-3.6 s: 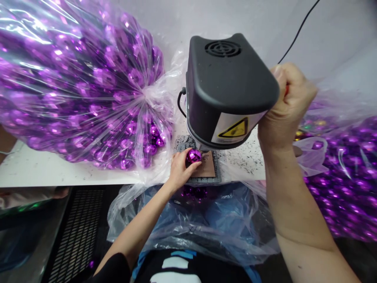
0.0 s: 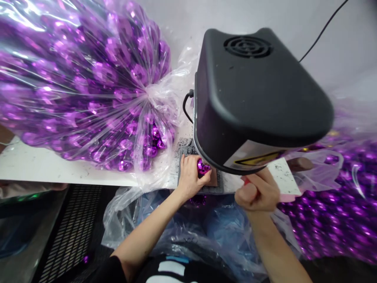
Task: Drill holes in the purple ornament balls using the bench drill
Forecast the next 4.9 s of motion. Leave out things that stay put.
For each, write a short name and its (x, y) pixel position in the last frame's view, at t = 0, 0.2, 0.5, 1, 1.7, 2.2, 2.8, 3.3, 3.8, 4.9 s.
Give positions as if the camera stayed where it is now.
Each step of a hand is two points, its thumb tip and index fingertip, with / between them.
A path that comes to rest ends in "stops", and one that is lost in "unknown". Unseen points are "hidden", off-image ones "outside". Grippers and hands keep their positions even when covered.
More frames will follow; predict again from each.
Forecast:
purple ornament ball: (203, 167) (203, 166) (198, 181) hidden hidden hidden hidden hidden hidden hidden
purple ornament ball: hidden hidden hidden hidden (169, 164) (189, 173) (196, 162) (201, 165) stops
drill feed lever with red grip: (249, 185) (267, 166) (322, 108) (323, 107) (324, 110) (328, 107) (332, 108) (325, 106) (326, 105) hidden
left hand: (208, 170)/(205, 161) (208, 169)/(205, 161) (208, 191)/(203, 174) (158, 162)/(164, 158) (164, 164)/(168, 150) (197, 183)/(189, 164) (201, 166)/(198, 157) (206, 171)/(201, 160) (209, 169)/(204, 163) (208, 170)/(205, 162)

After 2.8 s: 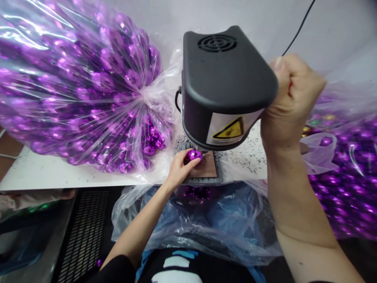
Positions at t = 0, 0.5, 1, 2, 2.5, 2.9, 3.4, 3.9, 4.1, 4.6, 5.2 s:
purple ornament ball: (194, 156) (200, 159) (201, 160) (200, 161) (200, 164) (201, 161) (202, 160) (201, 160) (200, 186) hidden hidden
drill feed lever with red grip: (289, 86) (286, 86) (286, 85) hidden hidden hidden (242, 170) (287, 87) (286, 88) (290, 86) (292, 86)
left hand: (199, 159)/(196, 152) (204, 164)/(199, 154) (207, 161)/(202, 156) (207, 163)/(203, 156) (208, 163)/(203, 155) (208, 164)/(204, 155) (208, 164)/(202, 154) (208, 164)/(201, 154) (210, 193)/(202, 174) (167, 158)/(172, 157) (177, 174)/(171, 157)

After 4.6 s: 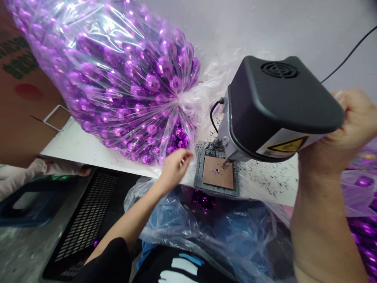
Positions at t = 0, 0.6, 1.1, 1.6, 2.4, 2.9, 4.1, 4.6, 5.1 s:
purple ornament ball: hidden (195, 168) (213, 165) (219, 168) (219, 168) (220, 169) (220, 169) (218, 217) hidden
drill feed lever with red grip: (345, 116) (348, 116) (343, 115) (346, 114) (328, 163) (295, 182) (325, 145) (343, 122) (343, 117)
left hand: (191, 159)/(195, 158) (200, 175)/(194, 158) (218, 169)/(214, 159) (224, 173)/(220, 161) (225, 174)/(223, 164) (225, 175)/(224, 164) (225, 175)/(222, 163) (223, 234)/(224, 205) (171, 153)/(176, 146)
right hand: (324, 96)/(331, 126) (330, 92)/(330, 123) (330, 85)/(329, 119) (343, 85)/(331, 120) (317, 150)/(299, 152) (289, 176)/(283, 172) (328, 143)/(304, 144) (363, 93)/(322, 127) (347, 90)/(324, 125)

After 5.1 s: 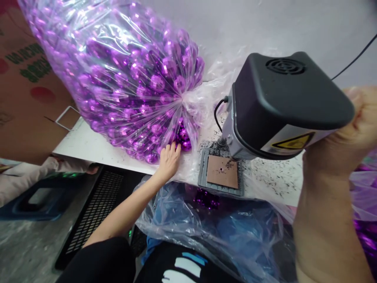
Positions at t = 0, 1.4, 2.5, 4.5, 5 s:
purple ornament ball: hidden (216, 166) (223, 167) stops
drill feed lever with red grip: (356, 112) (359, 113) (337, 143) (298, 193) (274, 186)
left hand: (175, 151)/(180, 144) (221, 173)/(218, 159) (228, 172)/(225, 163) stops
right hand: (361, 83)/(336, 121) (374, 75)/(336, 114) (356, 133)/(318, 140) (276, 177)/(276, 180) (263, 177)/(263, 175)

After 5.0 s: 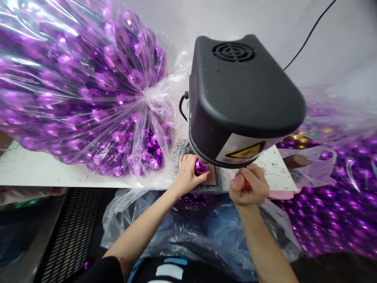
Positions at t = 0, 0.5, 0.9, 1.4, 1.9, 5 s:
purple ornament ball: (201, 167) (200, 169) (195, 212) hidden hidden hidden
purple ornament ball: hidden hidden hidden (157, 161) (183, 168) (202, 166)
drill feed lever with red grip: (244, 183) (301, 106) (307, 105) (306, 104) (300, 103) (264, 192)
left hand: (206, 171)/(203, 163) (205, 175)/(202, 162) (204, 216)/(203, 187) (162, 166)/(157, 155) (185, 167)/(185, 159) (208, 171)/(204, 161)
right hand: (234, 175)/(234, 173) (285, 83)/(276, 106) (283, 77)/(274, 105) (283, 77)/(279, 105) (279, 79)/(278, 105) (241, 178)/(239, 173)

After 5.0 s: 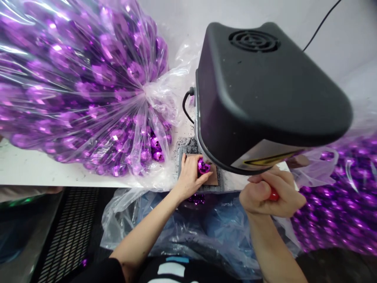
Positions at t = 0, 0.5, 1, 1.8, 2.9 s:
purple ornament ball: (204, 166) (203, 165) (197, 215) hidden hidden
purple ornament ball: hidden hidden hidden (153, 169) (196, 162)
drill feed lever with red grip: (271, 194) (310, 173) (331, 106) (330, 99) (325, 101)
left hand: (210, 171)/(206, 160) (210, 170)/(206, 158) (208, 220)/(205, 192) (143, 165)/(151, 159) (199, 164)/(195, 155)
right hand: (247, 179)/(244, 174) (283, 159)/(276, 150) (311, 78)/(293, 109) (307, 72)/(295, 101) (299, 73)/(295, 101)

